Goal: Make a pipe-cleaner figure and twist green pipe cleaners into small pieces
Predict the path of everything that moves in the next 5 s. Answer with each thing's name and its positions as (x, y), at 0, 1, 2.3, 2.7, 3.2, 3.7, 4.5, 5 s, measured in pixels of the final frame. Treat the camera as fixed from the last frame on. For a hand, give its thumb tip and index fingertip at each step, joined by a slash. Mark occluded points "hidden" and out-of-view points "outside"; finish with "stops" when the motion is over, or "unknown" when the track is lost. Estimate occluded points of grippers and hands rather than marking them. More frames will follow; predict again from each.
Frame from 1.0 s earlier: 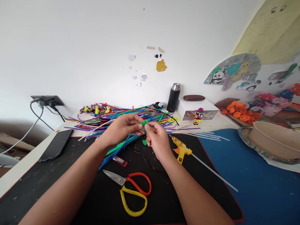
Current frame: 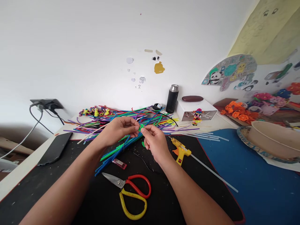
small green pipe-cleaner piece: (142, 127) (143, 128) (146, 131) (145, 132) (144, 128) stops
left hand: (143, 128)/(139, 129) (139, 128)/(141, 130) (142, 128)/(145, 129) (144, 130)/(144, 132) (146, 127)/(140, 127) (146, 130)/(143, 127) (143, 131)/(142, 131) (143, 130)/(143, 131)
right hand: (141, 128)/(143, 132) (144, 123)/(147, 133) (145, 123)/(147, 132) (144, 125)/(146, 131) (147, 121)/(145, 125) (144, 123)/(147, 131) stops

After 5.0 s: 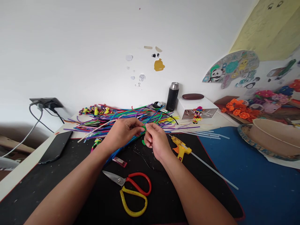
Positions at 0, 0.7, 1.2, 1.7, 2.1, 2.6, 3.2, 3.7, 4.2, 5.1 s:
left hand: (143, 128)/(143, 130) (145, 125)/(141, 127) (148, 125)/(141, 126) (149, 126)/(141, 127) (149, 127)/(142, 126) (147, 122)/(143, 128) (149, 124)/(144, 128) (149, 124)/(142, 130) (150, 127)/(142, 130) (146, 123)/(141, 129)

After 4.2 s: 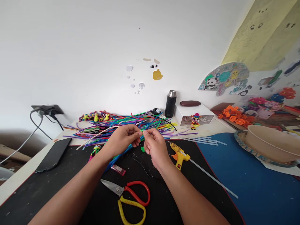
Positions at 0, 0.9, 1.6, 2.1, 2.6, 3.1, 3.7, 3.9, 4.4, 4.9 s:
left hand: (149, 134)/(141, 137) (144, 131)/(140, 136) (138, 137)/(141, 135) (138, 134)/(140, 136) (144, 131)/(141, 134) (144, 131)/(139, 135) (145, 131)/(142, 134) (144, 129)/(140, 131) (144, 131)/(139, 134) (141, 131)/(137, 135)

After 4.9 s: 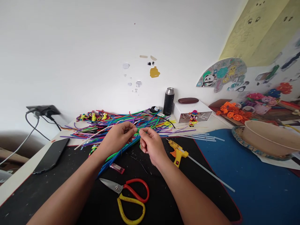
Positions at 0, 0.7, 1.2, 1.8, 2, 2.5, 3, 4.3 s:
right hand: (139, 129)/(140, 134) (141, 127)/(140, 132) (141, 127)/(142, 132) (143, 125)/(142, 130) (143, 125)/(138, 128) (145, 124)/(141, 127) (140, 128)/(142, 132) (139, 132)/(141, 133)

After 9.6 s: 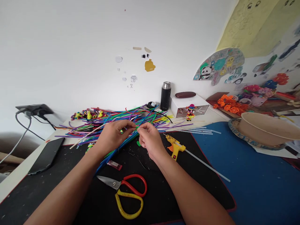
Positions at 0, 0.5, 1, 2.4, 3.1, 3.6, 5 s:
left hand: (135, 128)/(135, 129) (135, 130)/(136, 131) (134, 128)/(138, 129) (138, 130)/(136, 136) (140, 149)/(139, 147) (134, 142)/(140, 145) (138, 149)/(141, 149)
right hand: (138, 129)/(142, 129) (138, 130)/(141, 130) (139, 130)/(142, 129) (141, 121)/(143, 125) (138, 124)/(141, 126) (138, 123)/(141, 126) (135, 125)/(138, 128)

